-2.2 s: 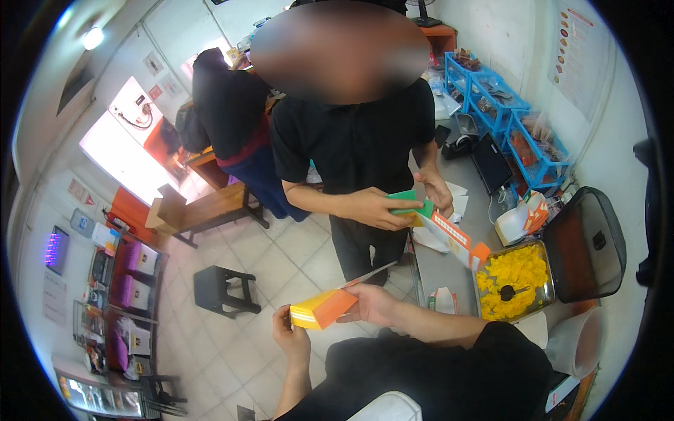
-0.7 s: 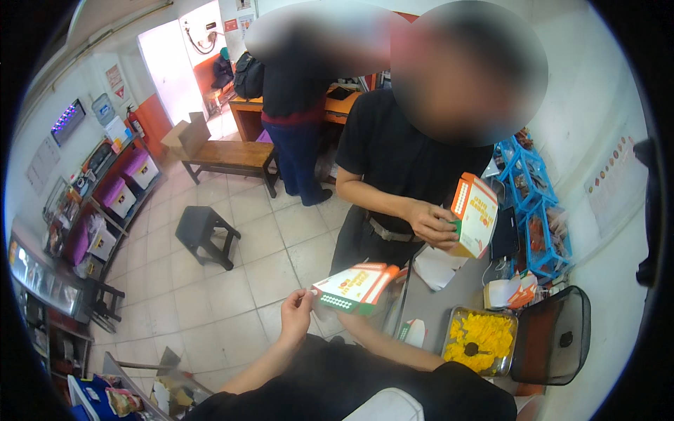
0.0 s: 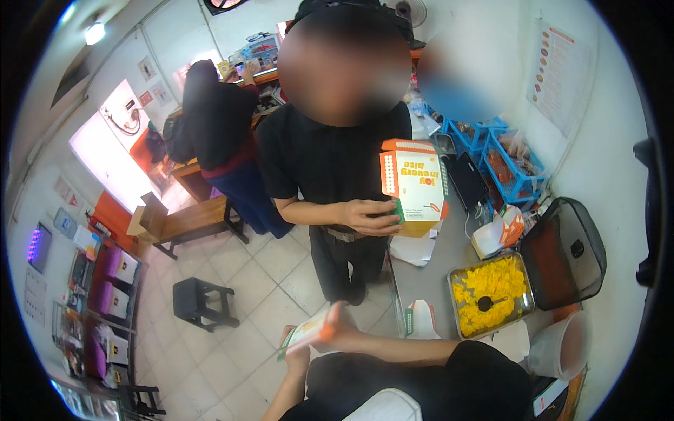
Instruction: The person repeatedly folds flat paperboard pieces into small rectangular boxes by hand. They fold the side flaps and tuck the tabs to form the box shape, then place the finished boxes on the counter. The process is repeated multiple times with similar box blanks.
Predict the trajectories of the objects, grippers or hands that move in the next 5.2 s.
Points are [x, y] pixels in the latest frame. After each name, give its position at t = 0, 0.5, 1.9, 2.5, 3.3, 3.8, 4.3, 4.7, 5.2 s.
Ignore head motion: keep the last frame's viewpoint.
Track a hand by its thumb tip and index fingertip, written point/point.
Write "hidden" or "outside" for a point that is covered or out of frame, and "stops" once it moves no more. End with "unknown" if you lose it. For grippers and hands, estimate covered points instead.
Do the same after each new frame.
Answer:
white, orange, green and yellow paperboard box: [312, 330] [310, 328] [308, 333] [313, 331] [341, 290] [320, 328] [303, 340] [317, 331] [335, 317]
left hand: [304, 330]/[301, 330] [294, 333]/[291, 334] [320, 327]/[321, 326] [319, 321]/[319, 317] [295, 310]/[289, 303] [297, 310]/[300, 307] [286, 319]/[289, 319] [298, 319]/[300, 318] [302, 309]/[302, 307]
right hand: [314, 339]/[312, 331] [334, 323]/[336, 320] [337, 317]/[338, 320] [323, 316]/[323, 316] [350, 302]/[355, 304] [319, 301]/[313, 291] [308, 316]/[299, 307] [312, 307]/[306, 300] [320, 292]/[319, 290]

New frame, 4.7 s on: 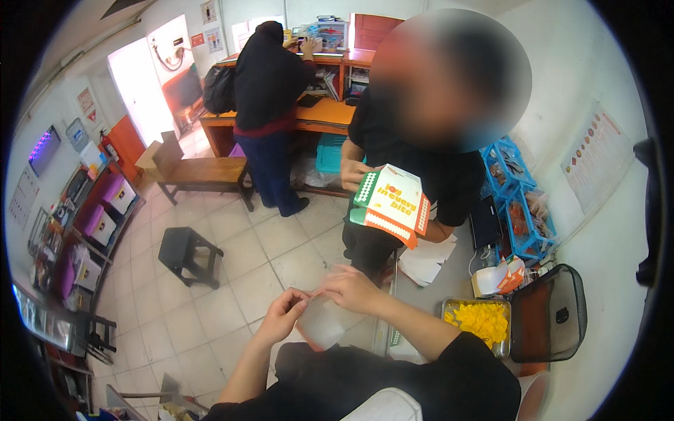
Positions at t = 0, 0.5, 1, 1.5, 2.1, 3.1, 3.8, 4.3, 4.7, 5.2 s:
white, orange, green and yellow paperboard box: [320, 319] [339, 307] [344, 300] [329, 302] [320, 297] [310, 304] [323, 300] [341, 292] [342, 302] [325, 304]
left hand: [305, 302]/[306, 302] [310, 293]/[311, 292] [326, 294]/[324, 290] [304, 283]/[309, 282] [308, 285]/[312, 283] [291, 289]/[295, 283] [302, 285]/[305, 280] [320, 284]/[315, 260] [316, 292]/[311, 279] [292, 292]/[276, 288]
right hand: [322, 294]/[318, 285] [333, 281]/[331, 279] [333, 282]/[334, 280] [319, 284]/[319, 281] [320, 286]/[316, 284] [337, 278]/[335, 274] [354, 278]/[347, 277] [352, 268]/[347, 272] [340, 277]/[336, 282] [320, 290]/[317, 290]

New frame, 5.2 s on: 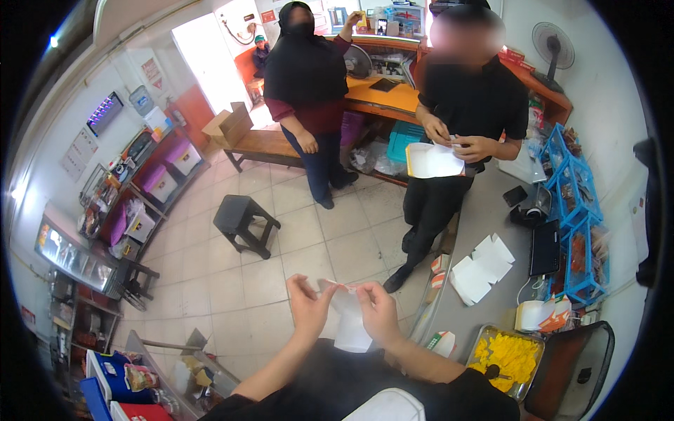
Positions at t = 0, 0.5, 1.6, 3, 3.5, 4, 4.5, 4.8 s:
white, orange, green and yellow paperboard box: [349, 318] [339, 309] [364, 314] [364, 321] [510, 306] stops
left hand: [330, 286]/[315, 279] [341, 288]/[342, 283] [377, 302]/[376, 296] [342, 305]/[336, 286] [344, 322]/[346, 317] [336, 322]/[337, 317] [342, 326]/[344, 322] [335, 319]/[337, 314]
right hand: [358, 292]/[355, 291] [357, 312]/[358, 307] [390, 305]/[388, 300] [389, 308]/[371, 306] [527, 297]/[531, 300] [445, 310]/[446, 309] [460, 289]/[469, 279] [463, 292]/[469, 282]

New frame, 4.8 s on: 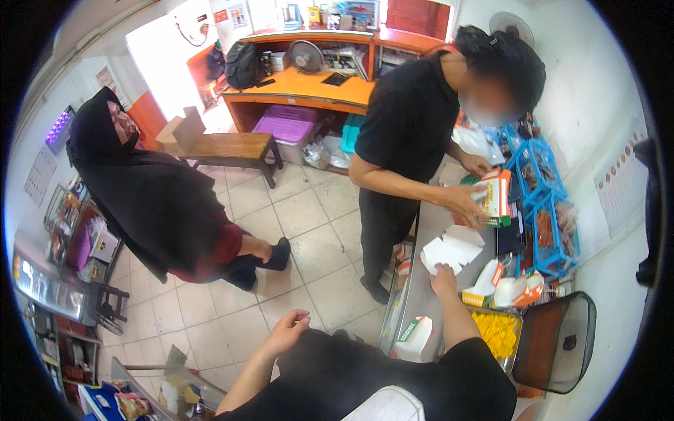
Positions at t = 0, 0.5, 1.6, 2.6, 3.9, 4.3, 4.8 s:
white, orange, green and yellow paperboard box: [452, 249] [449, 259] [335, 313] [349, 330] [305, 307] [311, 304] [313, 298]
left hand: [308, 319]/[309, 315] [327, 317]/[329, 313] [327, 290]/[331, 281] [329, 322]/[330, 304] [317, 290]/[315, 284] [336, 312]/[340, 298] [292, 294]/[289, 289]
right hand: [432, 277]/[436, 267] [433, 290]/[437, 282] [357, 346]/[352, 339] [359, 294]/[355, 287] [328, 290]/[324, 287] [342, 294]/[349, 292] [359, 279]/[370, 263]

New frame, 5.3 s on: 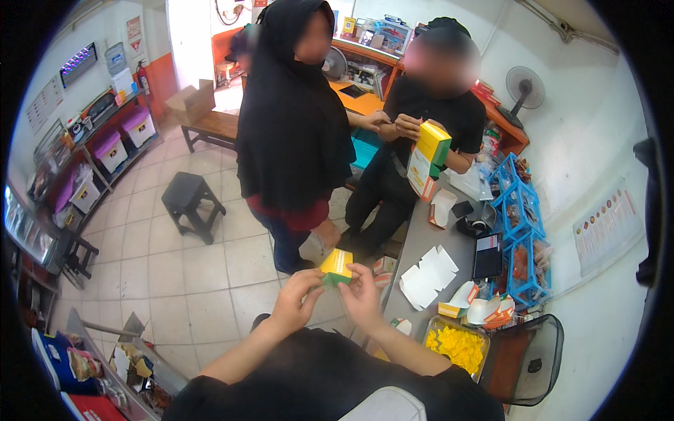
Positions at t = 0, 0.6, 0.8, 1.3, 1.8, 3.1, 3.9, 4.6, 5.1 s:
white, orange, green and yellow paperboard box: [336, 278] [330, 281] [330, 288] [336, 282] [324, 284] [352, 260] [322, 283] [299, 289] [301, 283]
left hand: [321, 291]/[321, 283] [304, 277]/[306, 276] [309, 284]/[311, 281] [312, 286]/[310, 284] [301, 290]/[295, 263] [308, 270]/[311, 269] [314, 280]/[317, 276] [288, 285]/[283, 283] [290, 289]/[281, 289]
right hand: [340, 286]/[348, 268] [326, 281]/[326, 275] [321, 286]/[319, 278] [313, 286]/[310, 277] [332, 286]/[321, 278] [324, 272]/[326, 266] [314, 288]/[316, 281] [326, 294]/[326, 297] [324, 296]/[322, 298]

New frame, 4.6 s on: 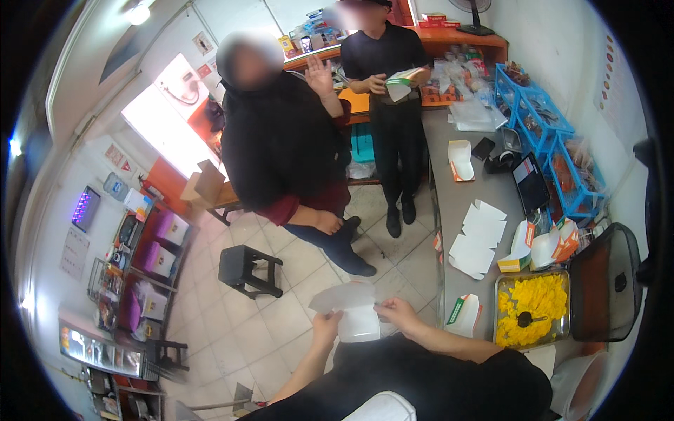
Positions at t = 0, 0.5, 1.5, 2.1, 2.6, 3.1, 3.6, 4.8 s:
white, orange, green and yellow paperboard box: [351, 312] [350, 305] [333, 351] [312, 392] [323, 393] [320, 377] [344, 317] [390, 276]
left hand: [341, 312]/[336, 312] [342, 315]/[335, 318] [341, 343]/[340, 341] [324, 387]/[323, 376] [295, 393]/[290, 388] [300, 356]/[303, 356] [335, 290]/[335, 292] [378, 277]/[379, 272]
right hand: [375, 307]/[379, 309] [376, 308]/[375, 310] [348, 335]/[348, 338] [329, 381]/[330, 375] [346, 384]/[351, 380] [320, 350]/[312, 346] [359, 289]/[354, 284] [384, 262]/[387, 256]

